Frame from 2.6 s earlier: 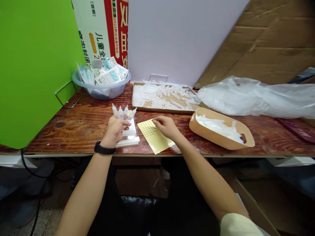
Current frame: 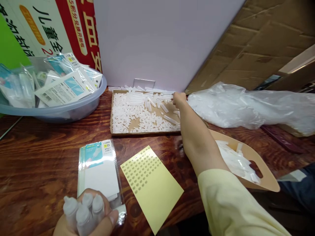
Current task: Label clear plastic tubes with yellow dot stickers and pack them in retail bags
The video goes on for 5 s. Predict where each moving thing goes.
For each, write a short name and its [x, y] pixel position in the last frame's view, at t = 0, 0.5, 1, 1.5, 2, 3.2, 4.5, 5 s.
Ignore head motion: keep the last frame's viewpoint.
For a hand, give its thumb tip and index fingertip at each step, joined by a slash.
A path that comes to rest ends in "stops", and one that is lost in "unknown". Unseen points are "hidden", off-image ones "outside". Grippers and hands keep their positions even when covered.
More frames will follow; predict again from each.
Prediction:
bunch of clear plastic tubes: hidden [75, 214] [69, 221] [71, 217] [79, 218] [102, 205] [114, 195] [116, 192]
handful of small clear plastic caps: hidden [148, 106] [145, 115] [142, 126] [145, 129] [150, 161] [145, 175] [145, 178]
right hand: [169, 95]/[169, 97] [146, 100]/[148, 101] unknown

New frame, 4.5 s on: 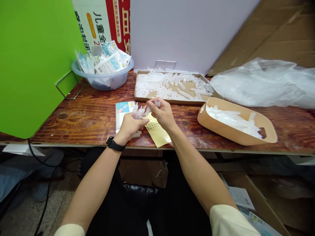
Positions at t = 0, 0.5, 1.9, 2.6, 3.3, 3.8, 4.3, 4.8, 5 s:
bunch of clear plastic tubes: [139, 114] [140, 115] [136, 109] [133, 108] [136, 113] [129, 111] [128, 110] [129, 112] [130, 114]
handful of small clear plastic caps: [157, 104] [156, 104] [163, 111] [170, 107] hidden hidden hidden hidden hidden
left hand: [151, 120]/[145, 119] [144, 117]/[144, 116] [146, 115]/[140, 115] [144, 113]/[139, 114] [143, 118]/[140, 116] [134, 116]/[135, 115] [129, 116]/[130, 117] [130, 118]/[128, 120] [128, 119]/[128, 120]
right hand: [147, 102]/[149, 105] [147, 101]/[149, 108] [162, 100]/[162, 102] [167, 103]/[172, 96] [154, 101]/[153, 100] [140, 111]/[148, 121] [137, 117]/[139, 113] [136, 120]/[137, 118] [137, 112]/[140, 126]

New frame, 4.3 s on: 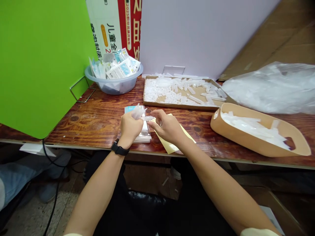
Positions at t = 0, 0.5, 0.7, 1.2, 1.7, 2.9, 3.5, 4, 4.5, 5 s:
bunch of clear plastic tubes: [138, 114] [139, 116] [141, 118] [138, 116] [137, 114] [145, 121] [145, 119] [147, 121] [148, 119] [151, 121]
left hand: [139, 120]/[140, 121] [140, 122]/[138, 124] [138, 122]/[139, 123] [137, 121]/[135, 124] [139, 120]/[139, 121] [159, 130]/[153, 130] [152, 124]/[147, 127] [148, 121]/[151, 120] [149, 121]/[148, 123] [148, 120]/[153, 121]
right hand: [148, 121]/[150, 117] [147, 124]/[147, 122] [148, 116]/[151, 131] [146, 123]/[148, 123] [156, 112]/[159, 116] [154, 119]/[154, 121] [156, 121]/[154, 120] [155, 119]/[156, 122] [156, 115]/[157, 122] [155, 118]/[157, 127]

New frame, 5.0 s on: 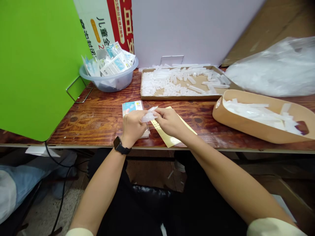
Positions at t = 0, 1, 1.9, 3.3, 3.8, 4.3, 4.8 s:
bunch of clear plastic tubes: [148, 116] [150, 121] [151, 123] [151, 127] [152, 125] [153, 125] [155, 129]
left hand: [145, 116]/[150, 116] [159, 133]/[156, 133] [158, 135]/[155, 135] [159, 138]/[155, 137] [158, 137]/[155, 136] [158, 138]/[155, 137] [159, 141]/[158, 141]
right hand: [151, 113]/[154, 121] [152, 106]/[152, 112] [154, 116]/[157, 120] [151, 123]/[157, 126] [160, 107]/[164, 101] [157, 116]/[155, 112] [157, 120]/[160, 120]

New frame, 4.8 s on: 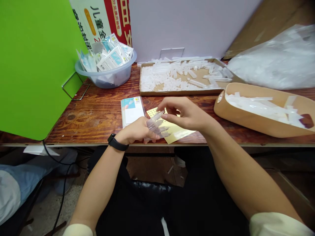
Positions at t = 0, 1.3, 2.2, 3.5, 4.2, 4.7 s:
bunch of clear plastic tubes: [155, 125] [159, 135] [137, 109] [143, 112] [141, 112] [136, 110]
left hand: [160, 138]/[158, 137] [157, 141]/[158, 145] [151, 109]/[147, 107] [151, 110]/[142, 105] [149, 111]/[141, 103] [145, 109]/[140, 104]
right hand: [157, 116]/[160, 116] [163, 129]/[180, 137] [168, 122]/[167, 124] [159, 115]/[159, 118] [160, 114]/[161, 113] [164, 123]/[162, 125]

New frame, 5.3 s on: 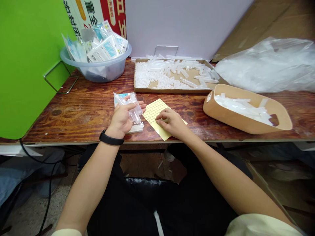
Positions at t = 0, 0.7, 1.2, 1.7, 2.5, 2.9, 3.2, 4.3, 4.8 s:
bunch of clear plastic tubes: [129, 108] [131, 108] [130, 108] [134, 110] [129, 109] [124, 106] stops
left hand: [139, 103]/[134, 95] [139, 106]/[135, 96] [137, 106]/[131, 97] [138, 106]/[131, 101] [134, 105]/[126, 100] [131, 102]/[124, 96] [131, 106]/[125, 100] [114, 91]/[124, 95] [115, 91]/[126, 97]
right hand: [158, 120]/[157, 122] [157, 120]/[157, 121] [159, 118]/[160, 120] [148, 115]/[149, 118] [143, 114]/[144, 112] [156, 122]/[155, 124] [156, 123]/[155, 124] [156, 122]/[156, 124] [156, 121]/[158, 123]

